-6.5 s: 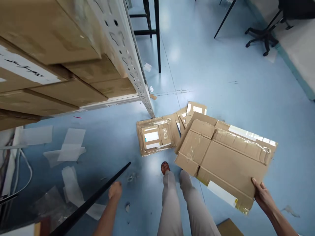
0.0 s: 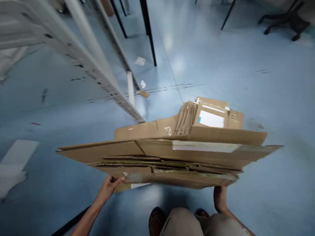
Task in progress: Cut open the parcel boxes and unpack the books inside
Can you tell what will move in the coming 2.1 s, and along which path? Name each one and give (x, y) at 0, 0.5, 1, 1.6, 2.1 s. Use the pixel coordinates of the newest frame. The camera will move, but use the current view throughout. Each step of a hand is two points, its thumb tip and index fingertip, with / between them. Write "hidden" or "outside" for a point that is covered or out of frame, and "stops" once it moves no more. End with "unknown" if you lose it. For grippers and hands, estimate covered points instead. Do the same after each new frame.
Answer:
bundle of large flattened cardboard boxes: (167, 161) (142, 171) (142, 154) (139, 157) (143, 155)
right hand: (217, 180)/(210, 170) (184, 161)/(183, 159) (173, 158)/(178, 149) (166, 163)/(173, 155) (178, 160)/(179, 156)

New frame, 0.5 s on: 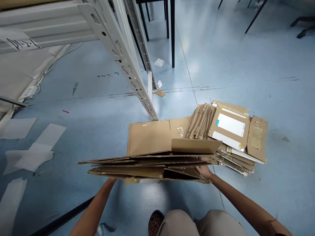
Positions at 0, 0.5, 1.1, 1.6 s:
bundle of large flattened cardboard boxes: (153, 167) (153, 151) (149, 154) (154, 152)
right hand: (195, 165)/(193, 162) (184, 160)/(189, 151) (176, 164)/(183, 156) (189, 163)/(190, 159)

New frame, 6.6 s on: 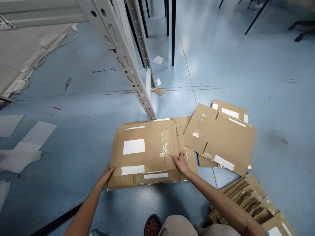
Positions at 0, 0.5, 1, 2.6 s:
left hand: (118, 163)/(117, 162) (122, 158)/(124, 160) (124, 156)/(124, 156) (182, 129)/(181, 131)
right hand: (172, 155)/(177, 155) (183, 148)/(188, 148) unknown

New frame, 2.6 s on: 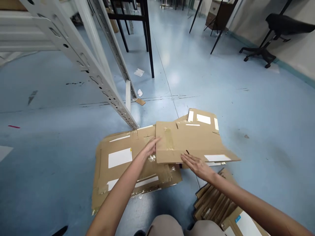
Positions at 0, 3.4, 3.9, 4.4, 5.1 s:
bundle of large flattened cardboard boxes: (148, 187) (198, 178) (206, 178) (188, 187) (141, 194)
bundle of medium flattened boxes with white labels: (127, 161) (197, 145) (203, 147) (181, 148) (133, 162)
left hand: (161, 135)/(162, 138) (173, 153)/(165, 152) (182, 152)/(174, 149) (148, 160)/(143, 156) (105, 174)/(99, 170)

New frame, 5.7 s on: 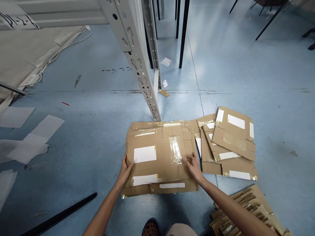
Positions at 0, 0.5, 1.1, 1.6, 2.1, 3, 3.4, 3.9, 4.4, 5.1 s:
bundle of large flattened cardboard boxes: (160, 189) (159, 188) (165, 201) (165, 201) (165, 201) hidden hidden hidden hidden hidden
left hand: (133, 160)/(126, 154) (134, 157)/(126, 152) (134, 183)/(130, 173) unknown
right hand: (184, 159)/(186, 158) (183, 157)/(192, 152) (191, 168)/(193, 164) unknown

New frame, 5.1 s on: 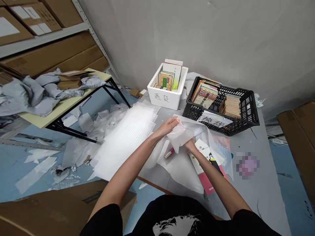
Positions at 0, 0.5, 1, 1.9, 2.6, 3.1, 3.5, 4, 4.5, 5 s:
white foam wrapping sheet: (180, 136) (165, 170) (120, 152) (130, 141) (122, 148) (122, 148) (122, 148) (122, 148) hidden hidden
white foam wrapping sheet: (202, 130) (202, 130) (202, 130) (202, 130) (190, 127) (190, 106) (162, 104) (134, 144) (123, 141) (124, 138)
left hand: (183, 120)/(177, 126) (159, 142)/(163, 141) (90, 156)/(90, 157) (105, 150)/(105, 145) (145, 133)/(144, 128) (184, 127)/(179, 121) (167, 125)/(174, 125) (128, 145)/(136, 145) (108, 146)/(109, 148) (109, 146)/(106, 144)

